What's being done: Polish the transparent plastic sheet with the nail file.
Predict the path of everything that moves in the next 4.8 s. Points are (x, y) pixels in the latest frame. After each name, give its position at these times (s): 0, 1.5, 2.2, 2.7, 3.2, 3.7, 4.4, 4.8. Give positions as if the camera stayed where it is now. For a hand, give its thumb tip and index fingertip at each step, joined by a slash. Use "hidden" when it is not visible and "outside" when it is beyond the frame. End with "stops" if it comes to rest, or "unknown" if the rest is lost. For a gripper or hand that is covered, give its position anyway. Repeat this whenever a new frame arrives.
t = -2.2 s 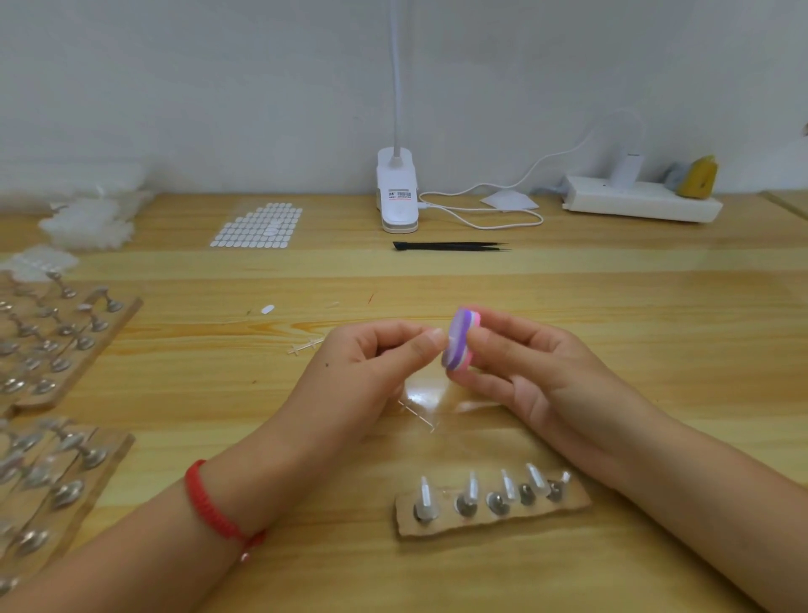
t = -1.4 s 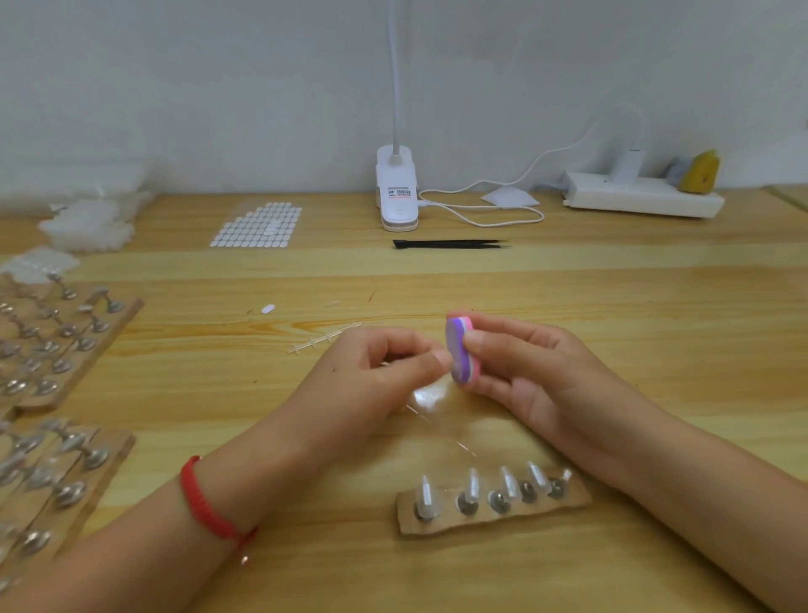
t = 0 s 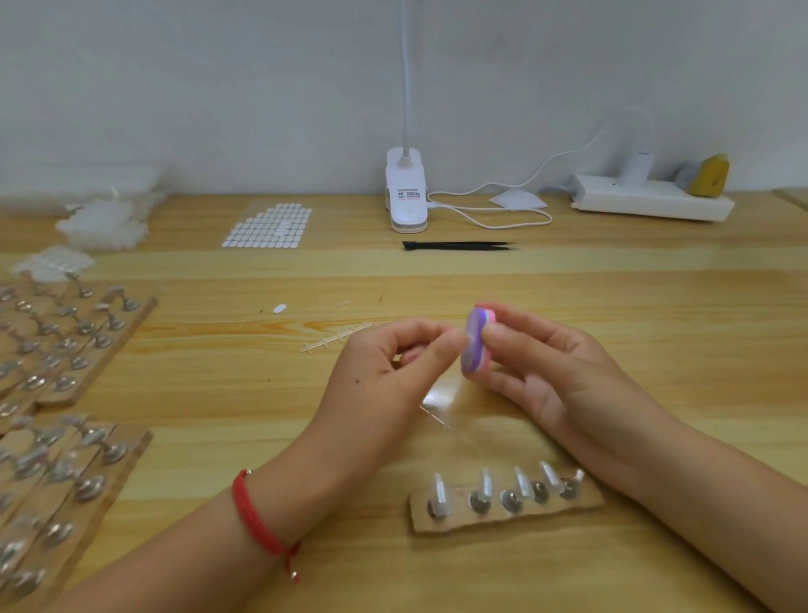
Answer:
pink and purple nail buffer: (478, 341) (496, 364) (483, 337) (484, 326) (481, 345) (474, 342) (464, 355) (482, 338)
small clear nail tip: (466, 336) (472, 347) (498, 376) (468, 343) (461, 343) (458, 339) (455, 321) (461, 327)
left hand: (472, 331)/(480, 343) (470, 346)/(484, 364) (505, 376)/(510, 390) (472, 337)/(470, 356) (474, 350)/(447, 365) (461, 338)/(444, 363) (458, 322)/(466, 337) (459, 323)/(469, 331)
right hand: (492, 333)/(463, 314) (478, 347)/(456, 339) (487, 321)/(458, 317) (502, 325)/(475, 305) (486, 336)/(474, 323) (489, 342)/(470, 320) (472, 348)/(463, 321) (484, 343)/(476, 321)

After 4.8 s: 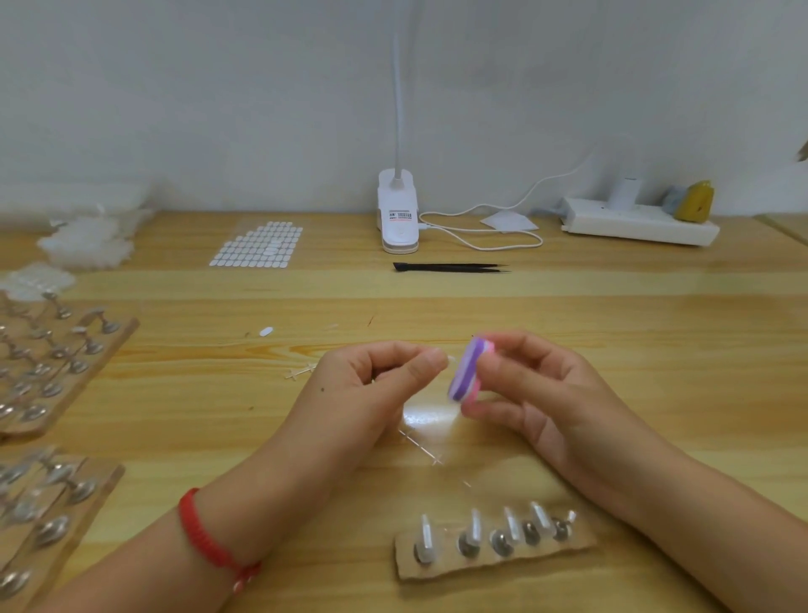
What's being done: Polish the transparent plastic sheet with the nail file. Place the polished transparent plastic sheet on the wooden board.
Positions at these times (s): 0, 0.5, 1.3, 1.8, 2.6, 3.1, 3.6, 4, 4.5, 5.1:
pink and purple nail buffer: (471, 369) (483, 363) (467, 376) (469, 366) (476, 384) (476, 372) (596, 381) (677, 388) stops
small clear nail tip: (449, 358) (454, 366) (436, 349) (454, 372) (465, 391) (485, 408) (444, 343) (430, 334) (475, 342) (580, 519)
left hand: (448, 355)/(458, 361) (455, 364)/(465, 373) (439, 346)/(453, 351) (455, 363)/(468, 376) (481, 381)/(481, 403) (496, 402)/(492, 420) (442, 345)/(455, 340) (428, 342)/(434, 350) (430, 360)/(452, 334) (439, 384)/(459, 362)
right hand: (473, 375)/(466, 351) (475, 358)/(477, 341) (470, 373)/(473, 342) (487, 364)/(458, 334) (479, 370)/(445, 348) (479, 361)/(454, 338) (632, 377)/(617, 360) (428, 356)/(428, 324) (471, 364)/(464, 340) (595, 569)/(561, 512)

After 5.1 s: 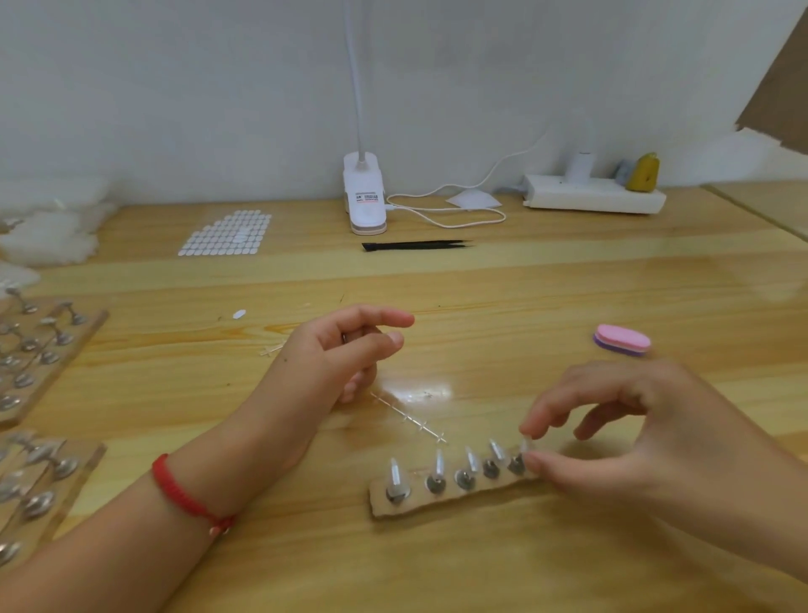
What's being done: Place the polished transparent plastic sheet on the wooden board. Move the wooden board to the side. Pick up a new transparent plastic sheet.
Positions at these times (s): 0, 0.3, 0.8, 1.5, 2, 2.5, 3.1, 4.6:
pink and purple nail buffer: (621, 340) (621, 340) (621, 340) (621, 340) (621, 340) (621, 340) (621, 340) (490, 337)
small clear nail tip: (525, 444) (523, 446) (524, 449) (574, 421) hidden hidden hidden hidden
brown board with five metal nail stands: (458, 480) (458, 480) (458, 480) (509, 451) (765, 237) outside hidden hidden
brown board with five metal nail stands: (45, 364) (45, 364) (45, 364) (45, 364) hidden hidden hidden (82, 371)
left hand: (402, 342)/(421, 323) (403, 343)/(420, 324) (403, 344)/(419, 324) (396, 343)/(410, 319) (377, 344)/(385, 323) (588, 289)/(573, 273) (717, 288)/(741, 266) (158, 343)/(182, 285)
right hand: (536, 480)/(511, 442) (529, 488)/(506, 437) (540, 497)/(507, 441) (586, 467)/(546, 356) (752, 242)/(795, 237) (771, 233)/(792, 233) (772, 228)/(764, 222) (488, 361)/(461, 335)

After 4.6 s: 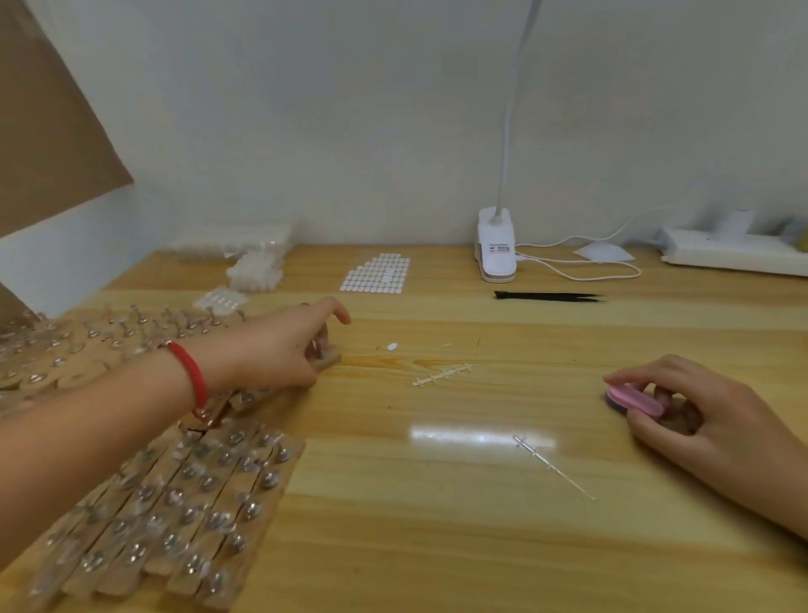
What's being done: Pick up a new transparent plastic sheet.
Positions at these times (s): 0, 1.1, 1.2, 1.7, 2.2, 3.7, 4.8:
brown board with five metal nail stands: (284, 379) (558, 519) stops
thin bare plastic sprue: (552, 466) (523, 402) (557, 417) stops
thin bare plastic sprue: (442, 375) (464, 370) (465, 370) (535, 408) stops
left hand: (334, 364)/(355, 319) (519, 399)/(526, 393) (494, 382)/(501, 354) (512, 382)/(530, 361) unknown

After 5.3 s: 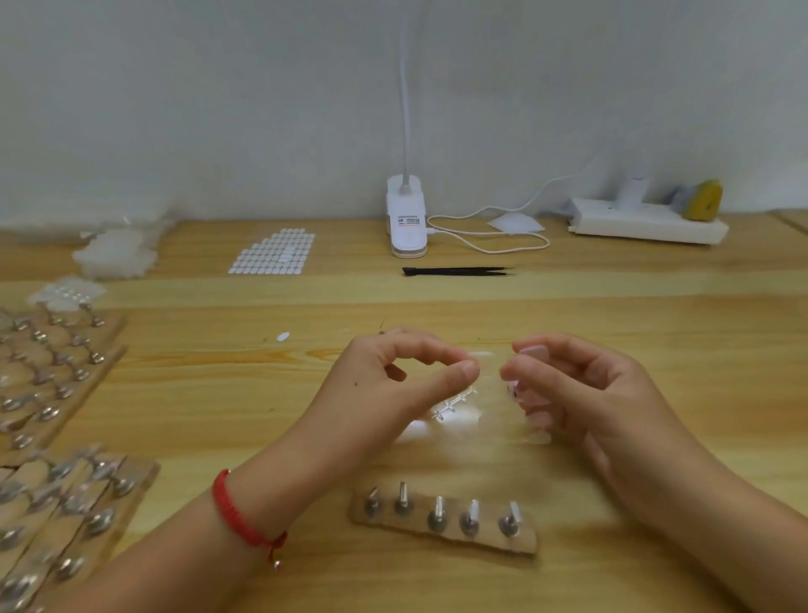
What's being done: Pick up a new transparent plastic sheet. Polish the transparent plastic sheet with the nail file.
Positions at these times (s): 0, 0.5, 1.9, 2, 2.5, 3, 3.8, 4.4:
pink and purple nail buffer: (514, 388) hidden (468, 350) (466, 355) (457, 364) (452, 375) (473, 375) (498, 364)
transparent sheet of nail tips: (515, 394) (526, 431) (471, 444) stops
small clear nail tip: hidden (497, 370) (436, 340) (440, 340) (443, 348) (442, 348) (458, 359) (466, 360)
left hand: (487, 369)/(487, 364) (509, 366)/(517, 389) (438, 340)/(440, 338) (441, 339)/(446, 340) (446, 354)/(443, 340) (439, 350)/(402, 340) (459, 363)/(413, 364) (468, 364)/(471, 356)
right hand: (521, 378)/(502, 344) (531, 394)/(486, 371) (470, 371)/(452, 311) (474, 365)/(450, 315) (456, 371)/(443, 329) (451, 387)/(435, 338) (452, 386)/(451, 351) (473, 380)/(484, 343)

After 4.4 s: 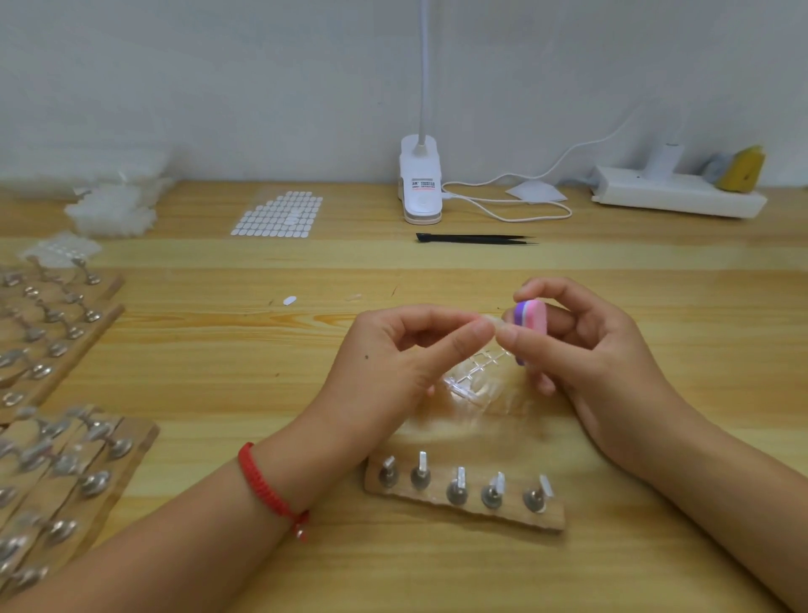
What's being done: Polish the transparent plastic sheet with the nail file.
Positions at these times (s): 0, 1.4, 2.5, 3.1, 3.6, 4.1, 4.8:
pink and purple nail buffer: (530, 327) (481, 334) (502, 313) (479, 334) (481, 334) (490, 322) (484, 334)
small clear nail tip: (494, 322) (466, 309) (475, 315) (466, 310) (464, 309) (474, 313) (472, 309)
left hand: (497, 326)/(498, 320) (464, 305)/(448, 328) (474, 302)/(472, 323) (466, 303)/(467, 326) (467, 304)/(470, 325) (473, 305)/(476, 327) (471, 302)/(478, 319)
right hand: (503, 343)/(514, 304) (491, 354)/(479, 309) (498, 328)/(493, 300) (479, 349)/(473, 304) (477, 344)/(470, 301) (503, 328)/(479, 296) (485, 349)/(494, 320)

